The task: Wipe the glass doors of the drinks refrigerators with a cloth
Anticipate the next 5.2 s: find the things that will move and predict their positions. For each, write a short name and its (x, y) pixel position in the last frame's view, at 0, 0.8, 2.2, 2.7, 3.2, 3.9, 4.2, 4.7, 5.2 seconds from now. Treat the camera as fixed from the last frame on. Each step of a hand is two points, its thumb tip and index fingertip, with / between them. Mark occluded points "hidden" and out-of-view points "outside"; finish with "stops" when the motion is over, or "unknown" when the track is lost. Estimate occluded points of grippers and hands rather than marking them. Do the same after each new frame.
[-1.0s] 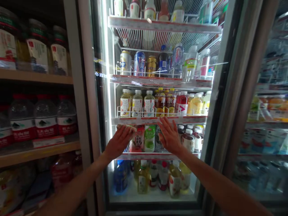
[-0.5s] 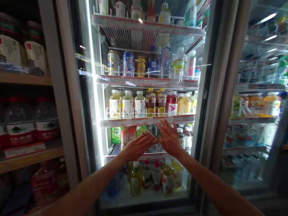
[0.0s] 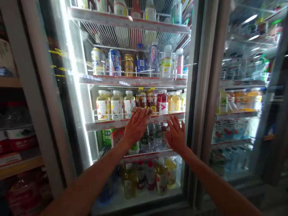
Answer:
small beige cloth: (142, 110) (172, 109) (152, 92) (156, 86) (134, 77) (187, 75) (144, 74) (141, 51) (173, 45)
left hand: (146, 128)/(152, 118) (169, 119)/(176, 109) (126, 118)/(116, 105) (109, 104)/(95, 89) (96, 110)/(84, 96) (95, 86)/(84, 73) (98, 83)/(85, 70) (98, 83)/(86, 69) (95, 72)/(83, 57)
right hand: (167, 131)/(166, 120) (180, 129)/(183, 118) (149, 105)/(147, 92) (150, 98)/(151, 84) (131, 91)/(130, 77) (178, 82)/(185, 70) (146, 87)/(141, 75) (137, 70)/(134, 55) (166, 55)/(168, 41)

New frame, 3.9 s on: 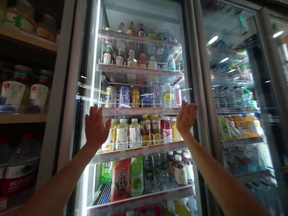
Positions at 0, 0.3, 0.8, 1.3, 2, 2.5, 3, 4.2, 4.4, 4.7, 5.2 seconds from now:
small beige cloth: (188, 107) (151, 107) (149, 90) (174, 86) (160, 85) (145, 98) (145, 107) (184, 124) (142, 138) (173, 137) (143, 156)
left hand: (110, 119)/(101, 108) (112, 116)/(103, 105) (112, 116)/(104, 104) (112, 107)/(103, 96) (100, 109)/(92, 100) (115, 118)/(109, 106) (124, 130)/(117, 116) unknown
right hand: (181, 112)/(185, 103) (153, 117)/(148, 107) (145, 104)/(143, 93) (169, 92)/(169, 83) (155, 94)/(156, 83) (144, 110)/(140, 100) (141, 120)/(138, 110) (176, 132)/(179, 122) (142, 152)/(138, 142) (169, 149)/(169, 138) (141, 174)/(136, 163)

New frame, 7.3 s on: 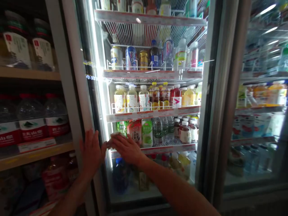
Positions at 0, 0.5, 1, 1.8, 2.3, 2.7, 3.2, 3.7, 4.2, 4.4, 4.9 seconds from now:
small beige cloth: (115, 139) (144, 101) (136, 84) (147, 52) (95, 56) (172, 36) (162, 42) (168, 46) (210, 58) (178, 65) (200, 79)
left hand: (105, 141)/(96, 130) (103, 125)/(92, 114) (99, 113)/(89, 101) (98, 88)/(86, 73) (98, 75)/(85, 60) (108, 74)/(97, 59) (138, 70)/(129, 55) (135, 72)/(126, 59) (143, 83)/(136, 66) (150, 86)/(145, 71) (148, 100)/(144, 85)
right hand: (119, 150)/(109, 144) (142, 113)/(141, 101) (135, 98)/(131, 85) (144, 66)/(143, 52) (102, 71)/(88, 63) (165, 49)/(166, 35) (162, 58)/(156, 47) (165, 60)/(161, 47) (199, 68)/(202, 58) (175, 78)/(173, 66) (191, 88)/(193, 78)

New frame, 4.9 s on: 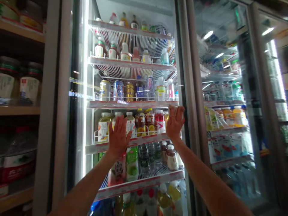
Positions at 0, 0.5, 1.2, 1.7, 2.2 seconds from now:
small beige cloth: (176, 110) (174, 117) (182, 132) (164, 148) (147, 167)
left hand: (131, 131)/(127, 118) (132, 141)/(128, 128) (137, 158)/(135, 146) (133, 168)/(131, 155) (135, 179)/(134, 167)
right hand: (170, 117)/(171, 109) (170, 127)/(170, 118) (176, 141)/(178, 132) (163, 160)/(160, 151) (147, 183)/(141, 174)

